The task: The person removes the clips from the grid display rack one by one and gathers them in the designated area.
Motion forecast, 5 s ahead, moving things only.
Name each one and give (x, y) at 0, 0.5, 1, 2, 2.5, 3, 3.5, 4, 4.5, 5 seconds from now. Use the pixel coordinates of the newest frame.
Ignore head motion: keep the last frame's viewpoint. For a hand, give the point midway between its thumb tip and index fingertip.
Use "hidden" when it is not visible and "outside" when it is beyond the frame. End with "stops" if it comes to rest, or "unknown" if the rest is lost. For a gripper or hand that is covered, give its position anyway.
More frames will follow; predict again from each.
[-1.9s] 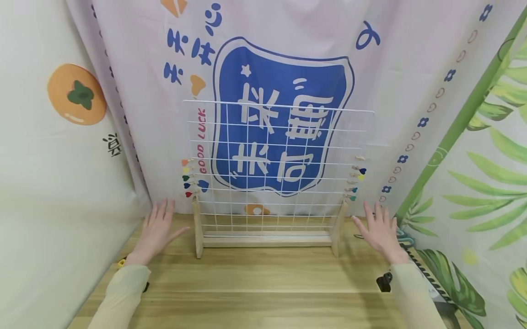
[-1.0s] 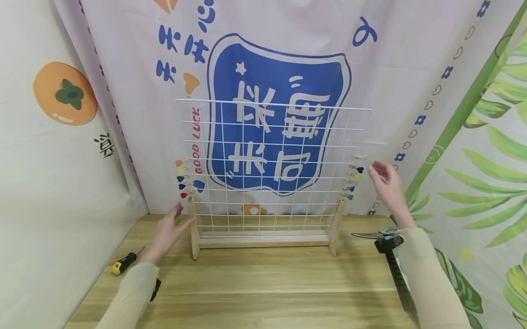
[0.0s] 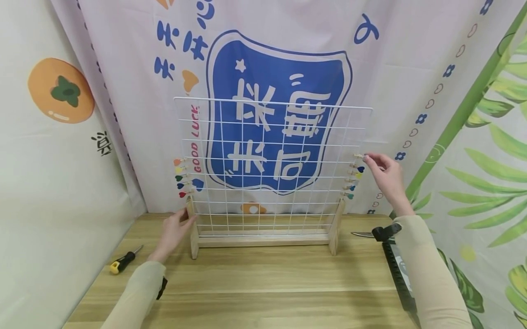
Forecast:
white heart wooden clip: (361, 156) (361, 157) (362, 157) (368, 159) (372, 172) (356, 203) (319, 235) (302, 259) (298, 262) (299, 262)
right hand: (358, 156) (359, 157) (360, 156) (367, 158) (371, 174) (353, 204) (316, 236) (297, 255) (294, 260) (298, 256)

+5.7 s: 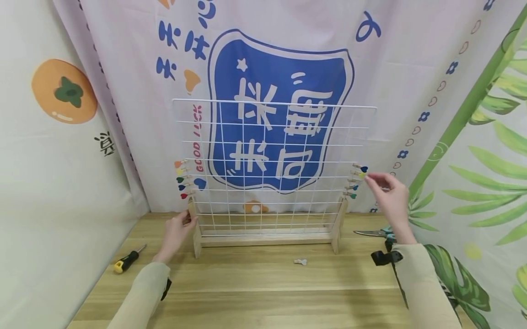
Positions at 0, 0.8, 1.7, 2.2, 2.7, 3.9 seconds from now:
navy heart wooden clip: (361, 168) (361, 167) (358, 194) (331, 241) (319, 261) (316, 262)
right hand: (359, 176) (359, 168) (356, 195) (328, 241) (315, 258) (349, 200)

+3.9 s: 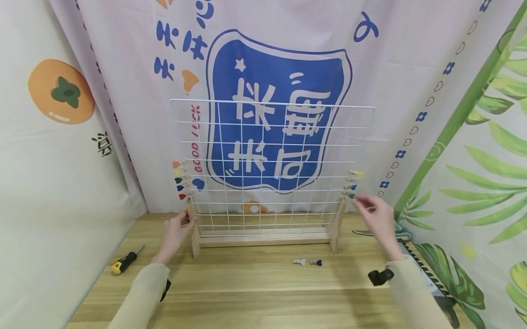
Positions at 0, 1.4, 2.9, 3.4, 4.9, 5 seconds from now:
yellow heart wooden clip: (357, 174) (363, 176) (307, 270) (300, 272) stops
right hand: (347, 200) (361, 177) (303, 270) (297, 270) (351, 183) (351, 183)

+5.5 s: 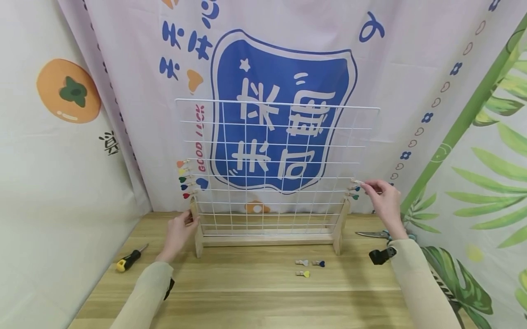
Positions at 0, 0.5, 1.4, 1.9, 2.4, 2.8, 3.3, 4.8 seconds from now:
white heart wooden clip: (358, 182) (362, 190) (324, 268) (320, 274) stops
blue heart wooden clip: (354, 188) (354, 188) (354, 188) (354, 188) (354, 188) (354, 188) (356, 189) (349, 218)
right hand: (355, 184) (360, 193) (322, 265) (317, 272) (320, 266) (345, 219) (353, 190) (346, 220)

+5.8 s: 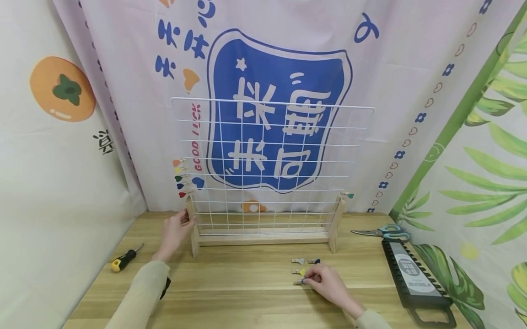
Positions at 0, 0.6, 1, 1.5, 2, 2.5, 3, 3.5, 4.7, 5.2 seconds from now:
teal heart wooden clip: (348, 196) (348, 196) (348, 196) (348, 195) (348, 196) (353, 197) (343, 233) (320, 282) stops
right hand: (296, 279) (297, 279) (319, 242) (344, 196) (345, 197) (350, 199) (339, 234) (317, 279) (332, 237) (336, 203)

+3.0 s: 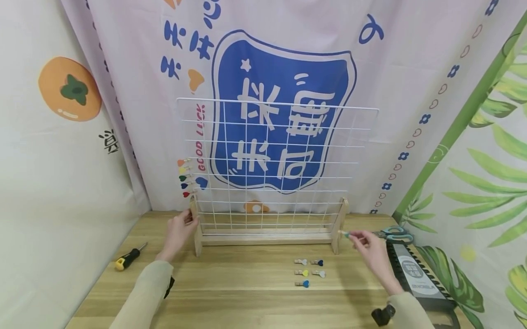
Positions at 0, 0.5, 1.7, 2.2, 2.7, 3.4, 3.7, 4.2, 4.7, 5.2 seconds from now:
teal heart wooden clip: (347, 234) (323, 282) stops
left hand: (190, 215) (190, 215) (190, 215) (190, 216) (191, 215) (170, 199) (158, 172) (172, 161) (172, 160) (163, 161)
right hand: (342, 235) (320, 279) (335, 238) (339, 204) stops

